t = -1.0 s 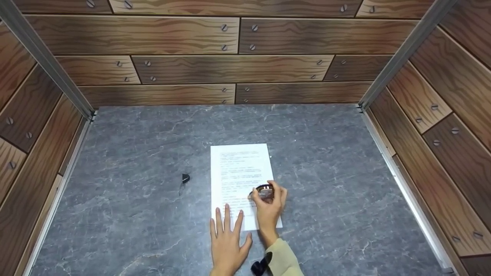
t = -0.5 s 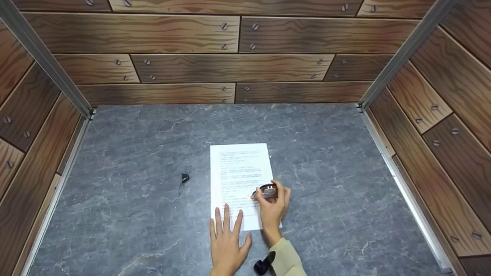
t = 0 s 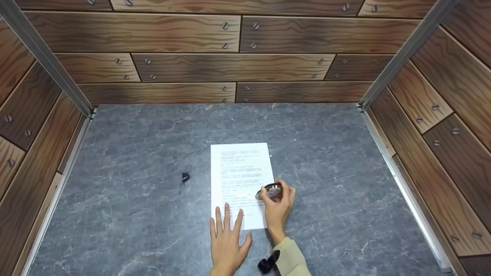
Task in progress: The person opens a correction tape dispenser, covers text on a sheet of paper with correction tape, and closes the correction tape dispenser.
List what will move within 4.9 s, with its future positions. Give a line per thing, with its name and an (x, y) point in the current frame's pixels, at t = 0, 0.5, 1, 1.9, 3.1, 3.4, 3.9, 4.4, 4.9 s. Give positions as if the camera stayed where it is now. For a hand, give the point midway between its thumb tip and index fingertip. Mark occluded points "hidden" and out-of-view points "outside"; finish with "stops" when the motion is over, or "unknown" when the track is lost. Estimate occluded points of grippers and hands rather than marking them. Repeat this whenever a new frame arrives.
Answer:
yellow and black correction tape dispenser: (271, 190) (273, 191) (279, 192) (277, 194) (270, 198) (265, 201) (264, 205) (268, 201) (268, 201)
small black dispenser cap: (185, 176) (185, 176) (185, 176) (185, 176) (185, 176) (184, 176) (186, 175) (191, 177) (218, 177)
left hand: (254, 223) (253, 223) (254, 223) (253, 222) (206, 187) (202, 183) (200, 179) (206, 177) (224, 176)
right hand: (276, 187) (278, 187) (287, 187) (290, 191) (284, 195) (280, 198) (279, 198) (274, 202) (273, 203)

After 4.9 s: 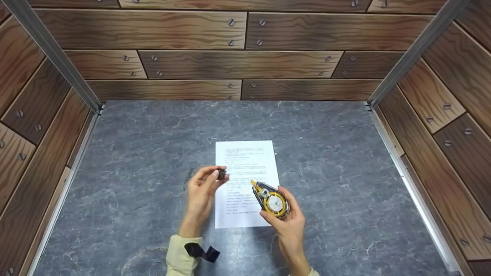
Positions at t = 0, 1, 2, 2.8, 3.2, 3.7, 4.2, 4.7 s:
yellow and black correction tape dispenser: (272, 199) (273, 201) (271, 203) (297, 163) (299, 162) (299, 156) (297, 154) (294, 151)
small black dispenser cap: (222, 174) (255, 183) (256, 183) (290, 148) (294, 150) (294, 145) (292, 143) (288, 140)
left hand: (228, 173) (259, 182) (261, 180) (256, 214) (249, 215) unknown
right hand: (276, 201) (278, 203) (273, 202) (301, 168) (304, 165) (303, 159) (301, 157) (298, 154)

